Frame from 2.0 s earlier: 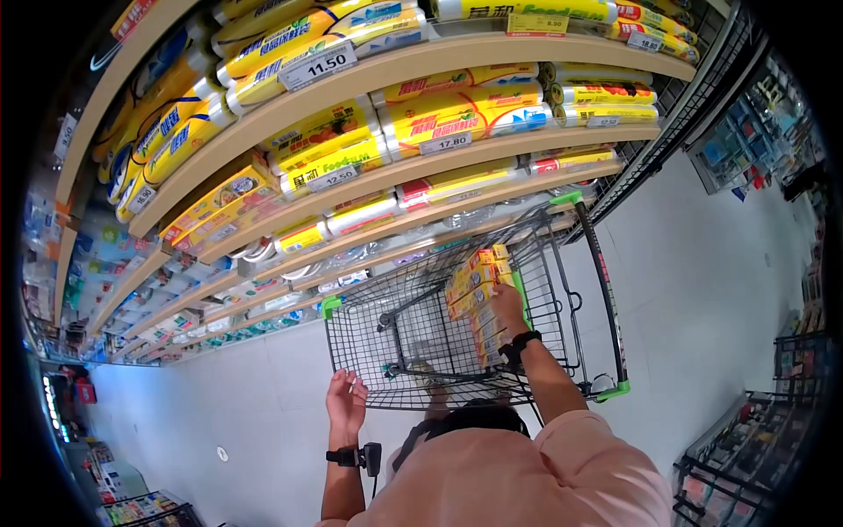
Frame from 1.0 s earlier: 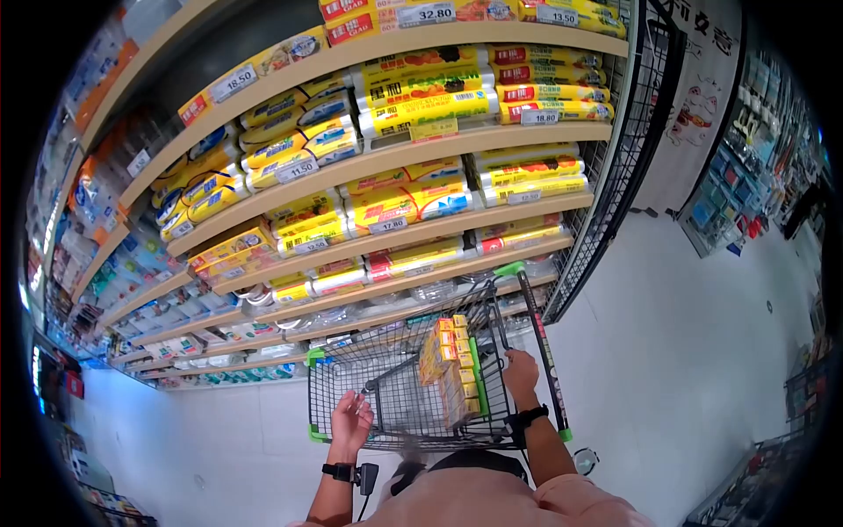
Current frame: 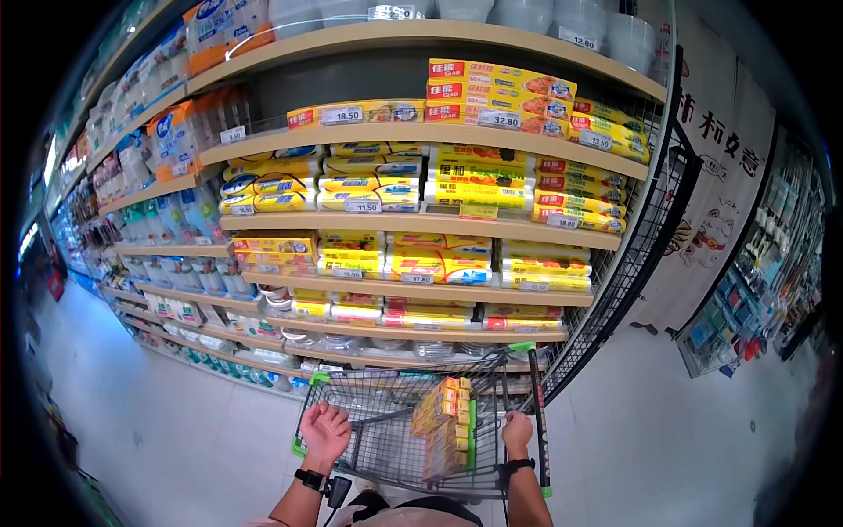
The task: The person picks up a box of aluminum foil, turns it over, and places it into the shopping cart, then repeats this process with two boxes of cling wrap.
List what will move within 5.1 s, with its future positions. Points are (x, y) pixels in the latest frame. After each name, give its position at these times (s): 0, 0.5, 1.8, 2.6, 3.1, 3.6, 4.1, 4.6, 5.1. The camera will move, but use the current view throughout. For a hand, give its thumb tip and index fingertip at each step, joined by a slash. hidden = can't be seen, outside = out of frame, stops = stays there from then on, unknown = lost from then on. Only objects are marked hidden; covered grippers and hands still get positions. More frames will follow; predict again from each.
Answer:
long yellow cling wrap box: hidden hidden hidden hidden (336, 105) (276, 90) (288, 246) (340, 329) (378, 335)
left hand: (315, 403)/(322, 410) (297, 388)/(300, 390) (256, 345)/(259, 343) (257, 351)/(260, 351) (258, 351)/(259, 351) (259, 343)/(260, 341) (245, 299)/(261, 289) (299, 324)/(301, 313) (306, 329)/(316, 316)
right hand: (511, 422)/(507, 418) (502, 402)/(501, 393) (321, 104)/(335, 101) (324, 110)/(333, 103) (325, 105)/(336, 98) (276, 96)/(274, 79) (290, 261)/(285, 234) (355, 337)/(369, 317) (456, 339)/(454, 333)

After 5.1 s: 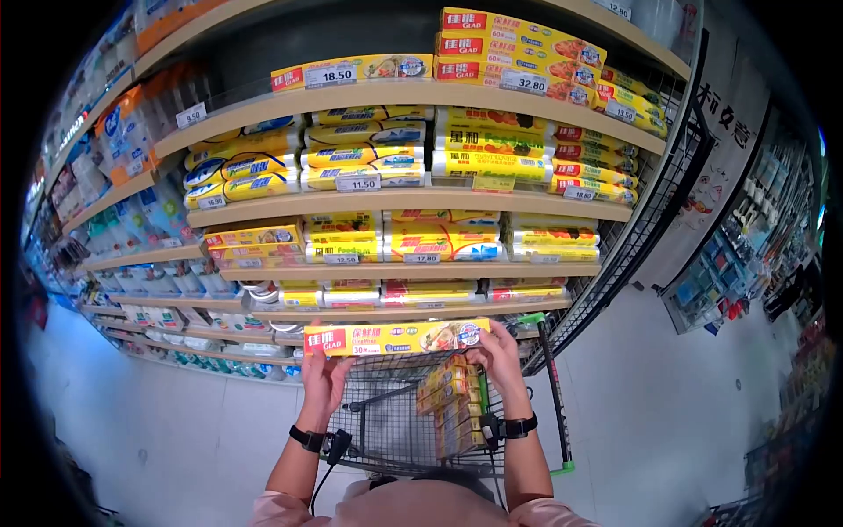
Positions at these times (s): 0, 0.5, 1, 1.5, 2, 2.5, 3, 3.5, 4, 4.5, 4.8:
long yellow cling wrap box: (398, 339) (433, 331) (452, 346) (432, 350) (413, 344) (417, 351) (448, 365) (448, 369) (460, 381) (477, 390) (489, 384)
left hand: (313, 345)/(321, 325) (334, 336)/(356, 325) (395, 385)/(381, 340) (376, 390)/(358, 353) (319, 354)/(329, 341) (323, 351)/(339, 343) (396, 375)/(396, 350) (361, 366)/(374, 370) (378, 387)/(393, 392) (400, 399)/(422, 408) (413, 395)/(426, 394)
right hand: (482, 332)/(477, 324) (515, 331)/(512, 309) (522, 325)/(514, 309) (514, 326)/(507, 308) (506, 332)/(493, 318) (501, 332)/(492, 325) (497, 354)/(487, 351) (529, 354)/(510, 359) (524, 375)/(519, 373) (538, 370)/(537, 355) (558, 365)/(550, 348)

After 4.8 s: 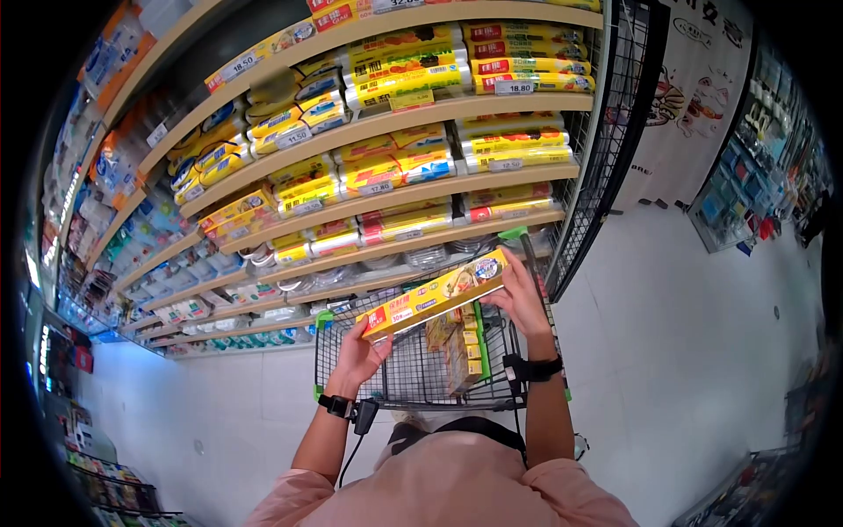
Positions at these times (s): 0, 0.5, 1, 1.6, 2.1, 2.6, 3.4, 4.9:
long yellow cling wrap box: (432, 295) (434, 305) (419, 329) (442, 353) (447, 336) stops
left hand: (363, 315)/(378, 313) (367, 328)/(358, 307) (346, 338)/(348, 326) (350, 367)/(352, 363) (330, 367)/(331, 366) (319, 362)/(322, 362) (322, 361)/(324, 361) (303, 339)/(299, 337)
right hand: (504, 267)/(498, 251) (512, 276)/(507, 259) (480, 309)/(477, 296) (457, 329)/(470, 322) (446, 335)/(461, 326) (447, 332)/(456, 320) (449, 331)/(452, 321) (445, 287)/(444, 289)

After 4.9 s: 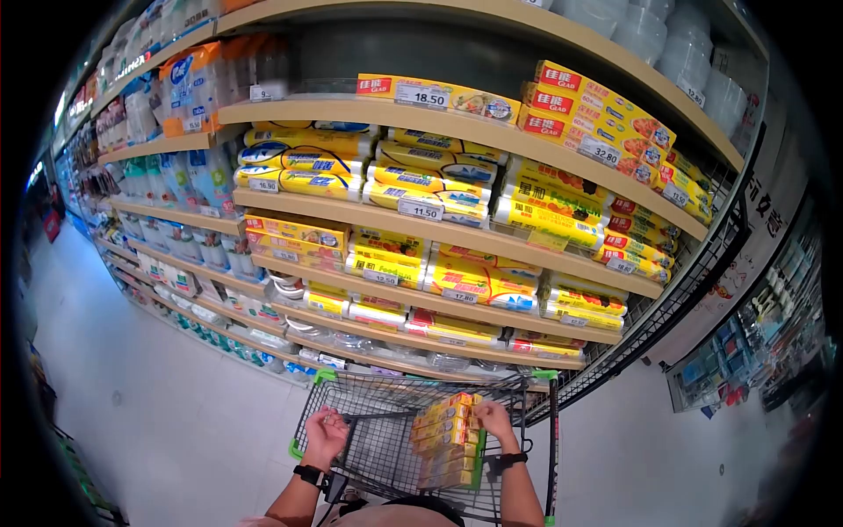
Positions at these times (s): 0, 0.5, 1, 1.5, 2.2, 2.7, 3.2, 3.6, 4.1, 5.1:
long yellow cling wrap box: hidden hidden hidden hidden (322, 61) (337, 329) (371, 387) (411, 404) (456, 435) (489, 439)
left hand: (328, 412)/(324, 407) (291, 380)/(291, 383) (276, 377)/(276, 377) (265, 375)/(264, 377) (270, 369)/(268, 371) (264, 346)/(282, 336) (310, 378)/(318, 368) (331, 398)/(337, 385) (398, 459)/(379, 425) (426, 457)/(413, 423)
right hand: (479, 407)/(477, 408) (488, 218)/(489, 208) (447, 76)/(452, 66) (455, 92)/(453, 81) (364, 66)/(356, 35) (365, 344)/(357, 314) (421, 413)/(447, 379) (480, 412)/(482, 393) (516, 428)/(520, 409) (546, 438)/(555, 411)

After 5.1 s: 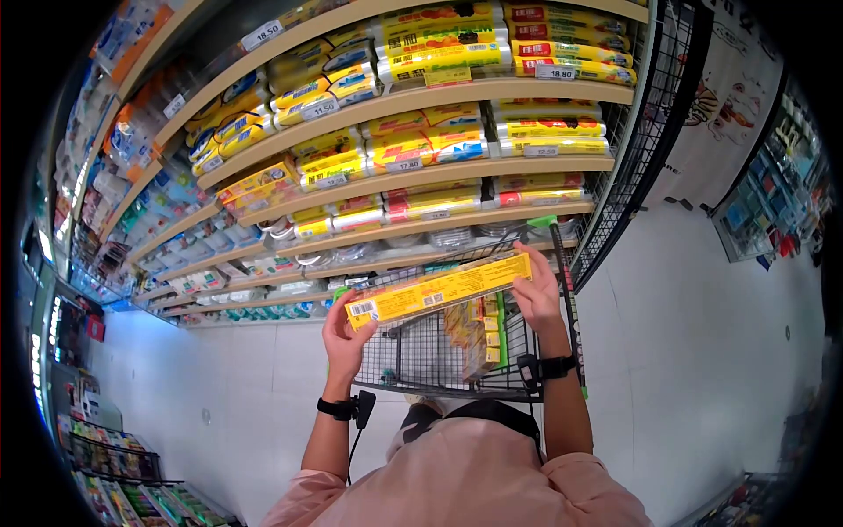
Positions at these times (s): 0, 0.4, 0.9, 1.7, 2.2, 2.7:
long yellow cling wrap box: (439, 291) (433, 277) (433, 263) (431, 272) (437, 292) (442, 303)
left hand: (375, 324)/(353, 292) (358, 306)/(347, 281) (354, 294)/(331, 252) (364, 319)/(331, 259) (386, 342)/(360, 287) (393, 351)/(377, 305)
right hand: (515, 281)/(520, 247) (513, 270)/(517, 238) (528, 253)/(536, 218) (533, 254)/(532, 227) (519, 264)/(515, 237) (509, 269)/(506, 244)

